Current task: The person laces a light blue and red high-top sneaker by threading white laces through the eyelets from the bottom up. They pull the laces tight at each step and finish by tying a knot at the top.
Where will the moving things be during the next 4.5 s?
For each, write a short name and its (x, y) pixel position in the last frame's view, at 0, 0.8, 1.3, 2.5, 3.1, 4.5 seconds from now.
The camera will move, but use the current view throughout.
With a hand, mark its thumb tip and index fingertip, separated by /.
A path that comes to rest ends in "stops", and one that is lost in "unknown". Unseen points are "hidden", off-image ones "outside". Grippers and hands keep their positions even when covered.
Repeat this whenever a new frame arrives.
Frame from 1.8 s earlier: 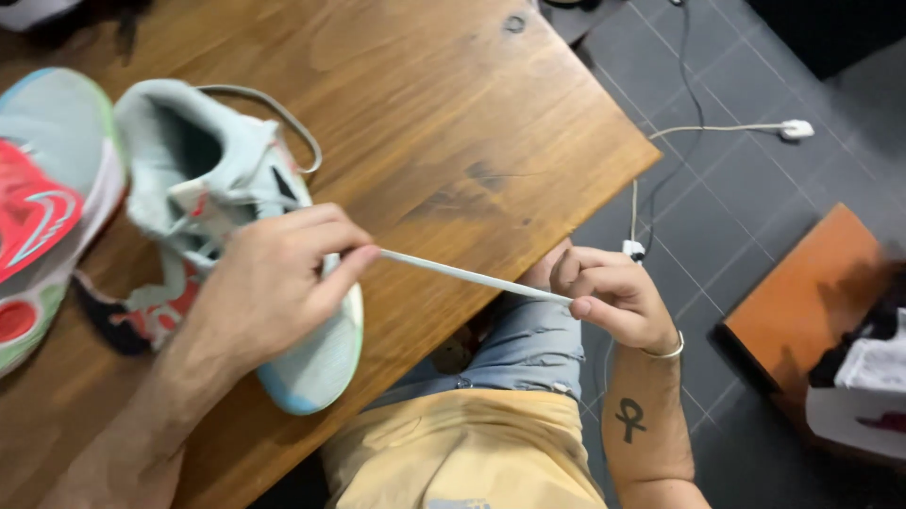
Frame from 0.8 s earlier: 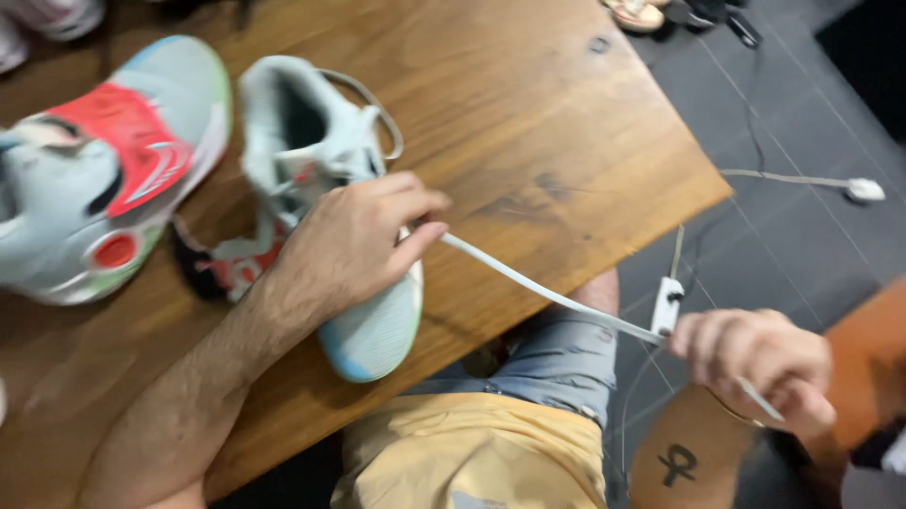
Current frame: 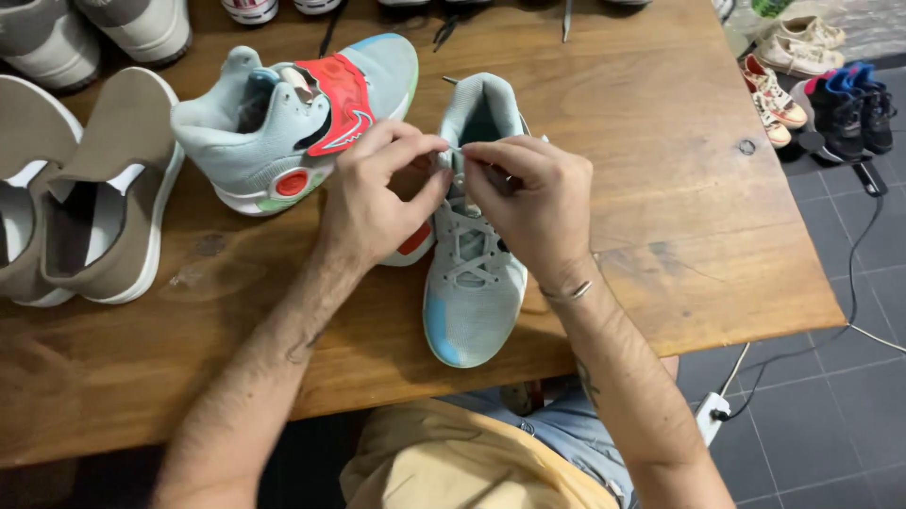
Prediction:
white shoelace: (457, 150) (440, 167) (440, 163) (353, 211) (493, 174) (475, 143)
light blue sneaker with white laces: (477, 226) (476, 221) (475, 221) (483, 222) (491, 218) (481, 203)
left hand: (446, 179)/(451, 150) (422, 168)/(409, 146) (427, 153)/(431, 146) (47, 155)/(57, 153) (454, 152)/(424, 190) (458, 144)/(460, 141)
right hand: (468, 161)/(465, 150) (449, 170)/(445, 170) (453, 166)/(449, 154) (495, 160)/(477, 139) (534, 184)/(515, 160) (477, 145)/(481, 147)

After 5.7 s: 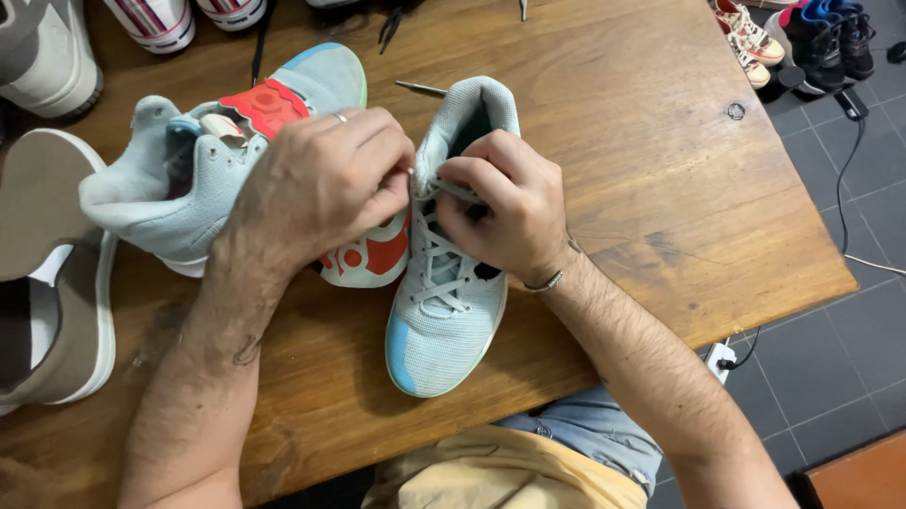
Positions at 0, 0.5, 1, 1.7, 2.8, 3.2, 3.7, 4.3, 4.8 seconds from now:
white shoelace: (446, 188) (437, 185) (446, 187) (451, 190) (419, 207) (419, 207) (429, 207) (426, 216) (471, 232)
left hand: (400, 168)/(397, 169) (410, 160)/(395, 189) (395, 177)/(394, 194) (429, 186)/(441, 175) (408, 215)/(413, 203) (405, 216)/(416, 201) (425, 195)/(411, 202) (404, 200)/(409, 205) (424, 208)/(417, 200)
right hand: (450, 182)/(445, 171) (441, 185)/(441, 183) (485, 170)/(460, 176) (490, 207)/(516, 192) (434, 209)/(445, 213) (430, 214)/(451, 222) (442, 218)/(442, 210) (449, 217)/(452, 223) (531, 248)/(526, 250)

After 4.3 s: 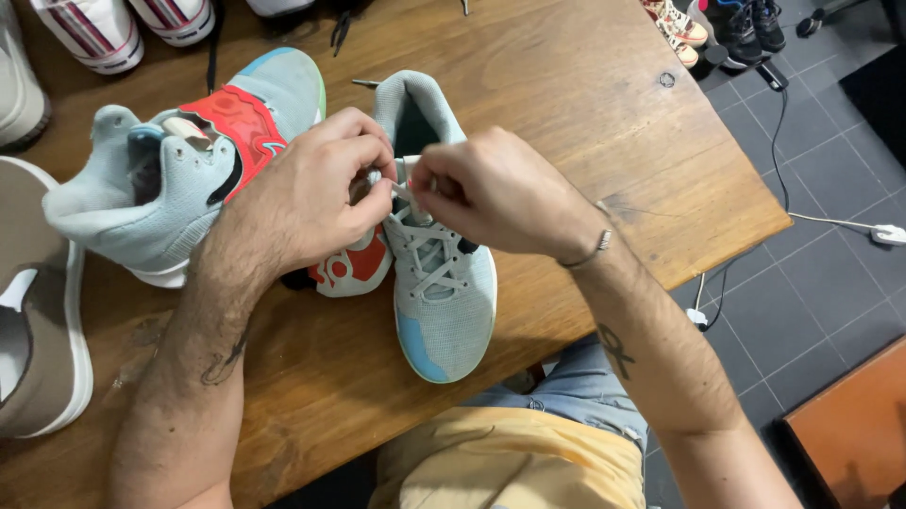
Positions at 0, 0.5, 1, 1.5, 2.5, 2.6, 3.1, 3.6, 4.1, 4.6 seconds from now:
white shoelace: (403, 194) (448, 204) (505, 236) (535, 258) (553, 309) (557, 314) (556, 311) (514, 236) (442, 196) (442, 189)
left hand: (381, 180)/(385, 186) (400, 186)/(393, 181) (498, 254)/(492, 251) (506, 271)/(527, 257) (428, 220)/(416, 221) (417, 215)/(412, 218) (467, 260)/(454, 257) (470, 269)/(451, 265) (413, 188)/(415, 152) (402, 191)/(411, 180)
right hand: (425, 192)/(428, 198) (505, 211)/(501, 214) (441, 287)/(454, 274) (478, 254)/(466, 252) (594, 313)/(584, 319) (599, 312)/(590, 317) (594, 288)/(595, 277) (471, 278)/(473, 262) (449, 200)/(451, 206) (453, 191)/(453, 194)

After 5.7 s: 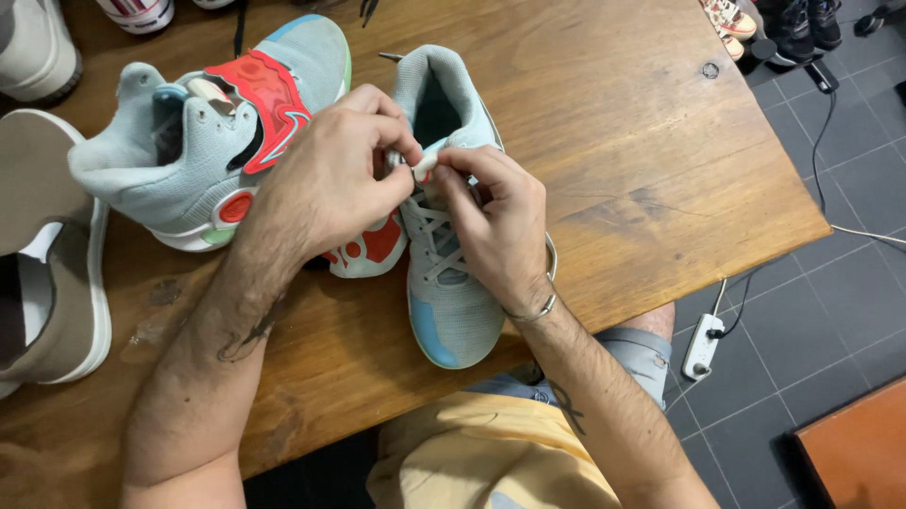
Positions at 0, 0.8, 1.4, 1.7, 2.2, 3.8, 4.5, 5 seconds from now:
white shoelace: (436, 173) (428, 171) (406, 169) (423, 167) (403, 162) (373, 162) (286, 176) (277, 236)
left hand: (400, 170)/(414, 174) (405, 164)/(408, 172) (382, 162)/(397, 170) (383, 164)/(395, 175) (382, 166)/(401, 146) (289, 163)/(305, 151) (8, 229)/(26, 206) outside/(20, 288)
right hand: (437, 167)/(432, 167) (435, 171)/(429, 164) (428, 170)/(421, 164) (414, 165)/(428, 150) (415, 159)/(417, 163) (506, 213)/(496, 171) (490, 191)/(488, 173) (528, 164)/(493, 126)

